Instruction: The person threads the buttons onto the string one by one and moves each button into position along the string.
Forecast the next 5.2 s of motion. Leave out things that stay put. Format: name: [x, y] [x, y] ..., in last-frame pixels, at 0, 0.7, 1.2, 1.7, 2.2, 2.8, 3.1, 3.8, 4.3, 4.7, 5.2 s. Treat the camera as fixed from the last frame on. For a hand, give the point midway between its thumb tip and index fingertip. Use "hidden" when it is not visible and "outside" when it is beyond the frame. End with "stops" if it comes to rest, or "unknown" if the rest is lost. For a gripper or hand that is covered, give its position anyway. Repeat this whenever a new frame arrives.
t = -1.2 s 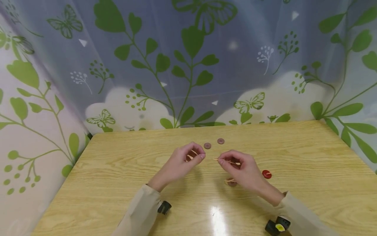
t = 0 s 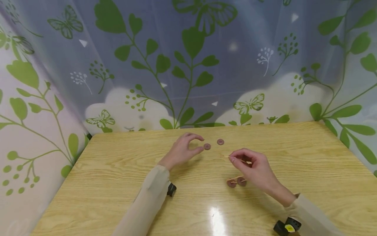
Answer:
mauve round button: [207, 146] [207, 146] [207, 146] [207, 147] [205, 147] [205, 145] [205, 142] [203, 141] [203, 147] [207, 151] [211, 156]
left hand: [203, 143] [206, 143] [208, 145] [208, 146] [205, 147] [207, 144] [207, 142] [204, 140] [204, 146] [207, 151] [211, 155]

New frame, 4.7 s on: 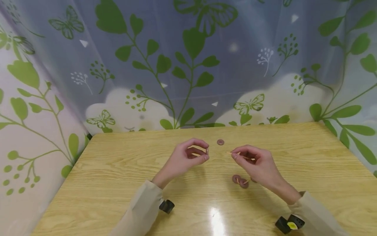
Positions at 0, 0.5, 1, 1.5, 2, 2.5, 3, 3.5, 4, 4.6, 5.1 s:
mauve round button: [207, 151] [211, 156] [215, 159] [217, 160] stops
thin yellow string with threaded buttons: [239, 157] [238, 158] [235, 161] [233, 161] stops
left hand: [207, 151] [211, 155] [214, 158] stops
right hand: [231, 153] [229, 156] [224, 159] [222, 160] stops

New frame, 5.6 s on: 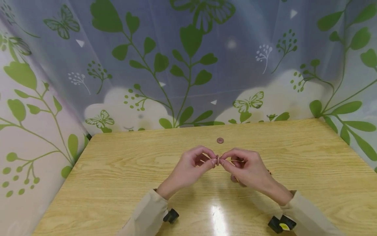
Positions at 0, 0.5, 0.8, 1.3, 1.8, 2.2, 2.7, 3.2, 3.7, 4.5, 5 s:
mauve round button: [217, 160] [215, 159] [216, 161] [219, 161] [221, 159] [222, 161] [221, 163] [222, 164] [222, 166] [222, 172] [222, 175]
thin yellow string with threaded buttons: [230, 161] [228, 161] [227, 162] [226, 163] [224, 161] [218, 160] [217, 161] [217, 162] [215, 163] [212, 166] [212, 167]
left hand: [215, 159] [213, 159] [213, 159] [213, 160] [208, 159] [205, 157] [200, 155] [198, 153] [195, 151] [189, 147] [188, 147]
right hand: [219, 160] [218, 159] [217, 160] [218, 160] [218, 158] [219, 159] [218, 161] [219, 162] [219, 164] [219, 169] [221, 174]

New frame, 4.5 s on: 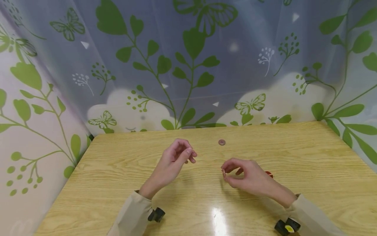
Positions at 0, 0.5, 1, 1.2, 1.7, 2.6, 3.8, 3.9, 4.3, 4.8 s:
mauve round button: [224, 174] [224, 177] [225, 180] [225, 180] [225, 182] [223, 185] [226, 181] stops
thin yellow string with threaded buttons: [214, 168] [214, 169] [213, 170] [213, 171] [212, 172] [210, 176] [206, 176] [206, 176] [205, 169] [212, 165]
left hand: [192, 148] [190, 148] [188, 148] [187, 148] [185, 148] [193, 156] [195, 158] [196, 158] [196, 159] [201, 159]
right hand: [221, 171] [222, 175] [223, 178] [224, 179] [223, 180] [219, 182] [201, 166] [200, 165] [203, 164] [211, 160]

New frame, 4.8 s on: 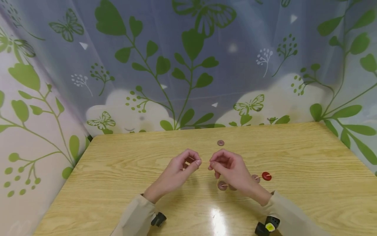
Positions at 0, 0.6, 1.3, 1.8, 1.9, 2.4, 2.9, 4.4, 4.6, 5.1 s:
mauve round button: [221, 143] [221, 143] [221, 143] [221, 143] [221, 143] [221, 143] [221, 143] [216, 150] [215, 150] [210, 146]
thin yellow string with threaded buttons: [211, 165] [219, 164] [228, 163] [236, 163] [236, 163] [238, 164] stops
left hand: [200, 160] [204, 160] [211, 159] [214, 149] [214, 147] [215, 143] [222, 139] [215, 149] [215, 148] [211, 148]
right hand: [210, 161] [211, 162] [219, 161] [228, 159] [229, 159] [233, 158] [236, 156] [237, 153] stops

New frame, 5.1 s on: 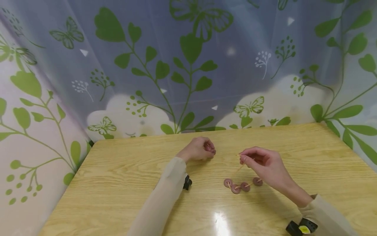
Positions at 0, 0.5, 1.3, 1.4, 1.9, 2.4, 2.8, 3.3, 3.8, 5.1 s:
mauve round button: [211, 149] [209, 149] [209, 152] [209, 152] [210, 153] [209, 153] [210, 156] [211, 160] [214, 161] [218, 162]
thin yellow string with threaded buttons: [241, 167] [241, 167] [241, 168] [241, 168] [241, 168] [240, 168] [237, 167] [236, 163] [234, 164] [233, 167]
left hand: [212, 151] [208, 149] [208, 153] [208, 153] [212, 152] [210, 152] [210, 155] [211, 159] [213, 161] [216, 161]
right hand: [239, 155] [240, 156] [239, 157] [239, 156] [238, 156] [237, 156] [232, 156] [226, 158] [222, 161] [220, 164]

